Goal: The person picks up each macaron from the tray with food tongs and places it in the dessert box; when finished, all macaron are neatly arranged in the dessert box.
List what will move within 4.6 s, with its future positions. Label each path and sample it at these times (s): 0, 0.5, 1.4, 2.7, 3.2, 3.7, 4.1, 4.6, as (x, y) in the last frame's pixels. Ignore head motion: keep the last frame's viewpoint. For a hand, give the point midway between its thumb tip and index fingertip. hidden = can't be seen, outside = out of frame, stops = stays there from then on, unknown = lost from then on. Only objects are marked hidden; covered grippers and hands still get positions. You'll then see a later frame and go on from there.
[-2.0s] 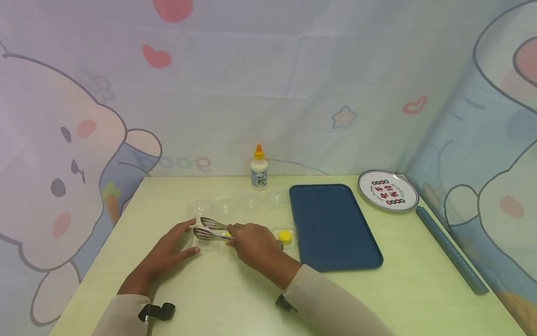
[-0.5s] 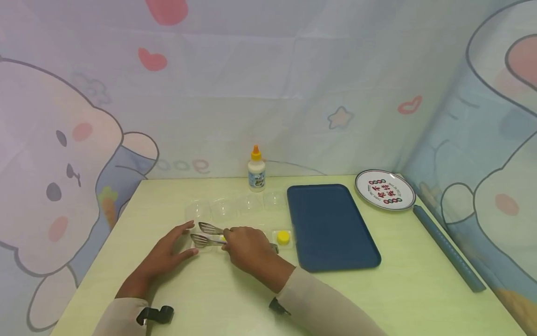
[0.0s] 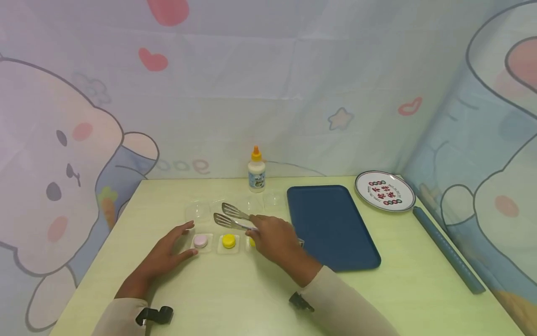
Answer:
metal food tongs: (256, 229) (290, 217) (365, 226) (398, 234) stops
left hand: (198, 233) (198, 232) (198, 232) (199, 232) (198, 232) (198, 232) (198, 232) (194, 220)
right hand: (247, 222) (278, 210) (348, 217) (381, 223) (381, 225) (380, 226) (380, 226) (371, 216)

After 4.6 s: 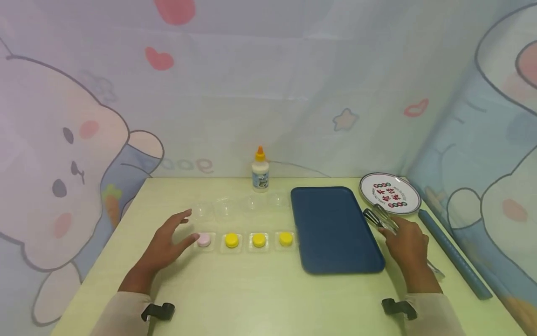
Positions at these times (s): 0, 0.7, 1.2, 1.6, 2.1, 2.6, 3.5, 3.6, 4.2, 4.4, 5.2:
clear plastic dome lid: (279, 202) (279, 202) (279, 202) (279, 202) (279, 202) (279, 202) (278, 200) (278, 199) (277, 199) (277, 196) (279, 189)
left hand: (197, 219) (224, 206) (246, 199) (258, 193) (265, 191) (268, 194) (267, 198) (267, 198) (269, 195) (269, 193) (267, 189)
right hand: (375, 218) (335, 206) (310, 200) (297, 195) (287, 190) (284, 192) (282, 195) (282, 195) (282, 197) (283, 194) (286, 185)

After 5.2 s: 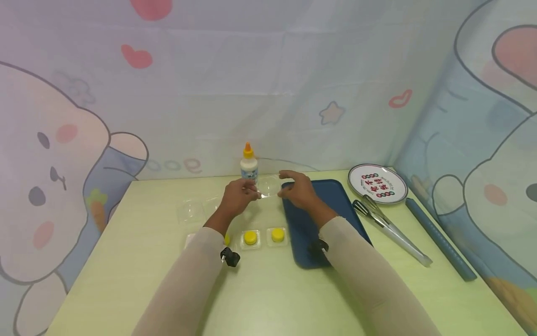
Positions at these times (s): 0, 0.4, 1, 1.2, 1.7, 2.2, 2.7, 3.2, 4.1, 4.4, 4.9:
clear plastic dome lid: (268, 186) (270, 190) (272, 201) (273, 205) (275, 210) (275, 220) (278, 227) stops
left hand: (257, 187) (259, 187) (262, 198) (263, 201) (266, 208) (267, 217) (269, 223) (270, 226) stops
right hand: (276, 182) (278, 186) (280, 197) (279, 198) (280, 203) (281, 216) (283, 221) (283, 224) unknown

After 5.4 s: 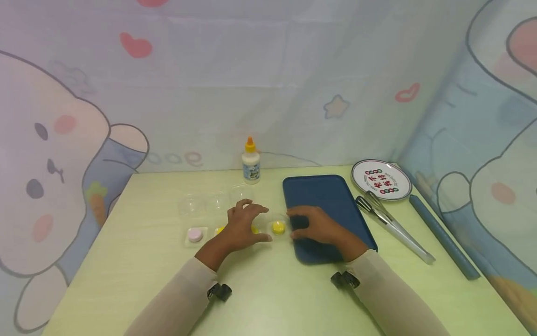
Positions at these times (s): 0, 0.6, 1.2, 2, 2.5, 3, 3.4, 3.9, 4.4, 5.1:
clear plastic dome lid: (243, 195) (243, 195) (243, 195) (243, 195) (243, 198) (245, 197) (247, 197) (250, 194) (250, 198) (252, 202)
left hand: (268, 221) (245, 199) (240, 195) (237, 194) (237, 194) (240, 192) (242, 187) (240, 188) (240, 191) (242, 198)
right hand: (286, 221) (278, 208) (263, 199) (253, 197) (250, 198) (252, 196) (256, 193) (259, 194) (261, 197) (260, 200)

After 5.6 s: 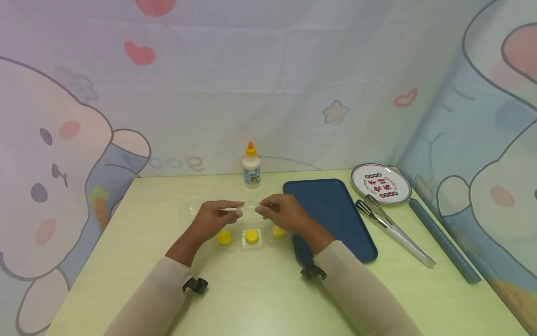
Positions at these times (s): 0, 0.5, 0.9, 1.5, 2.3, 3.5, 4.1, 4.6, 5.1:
clear plastic dome lid: (250, 210) (249, 219) (251, 226) (252, 232) stops
left hand: (243, 207) (242, 216) (243, 222) (243, 228) (243, 231) (244, 231) (244, 229) (244, 229) (240, 223)
right hand: (256, 207) (256, 216) (256, 220) (256, 227) (256, 229) (258, 231) (258, 230) (258, 230) (255, 226)

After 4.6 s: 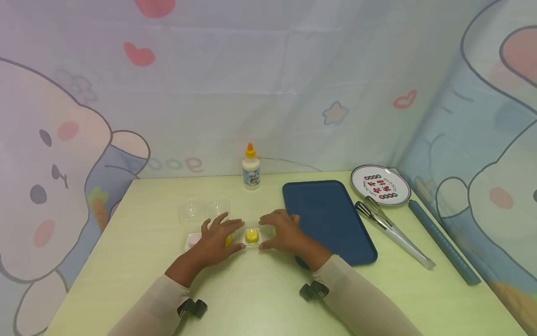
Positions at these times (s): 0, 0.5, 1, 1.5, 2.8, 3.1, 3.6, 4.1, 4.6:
left hand: (244, 230) (240, 224) (221, 209) (215, 205) (215, 204) (215, 205) (217, 202) stops
right hand: (258, 231) (255, 227) (247, 220) (239, 211) (231, 211) (229, 211) (230, 209) (236, 206) (238, 204)

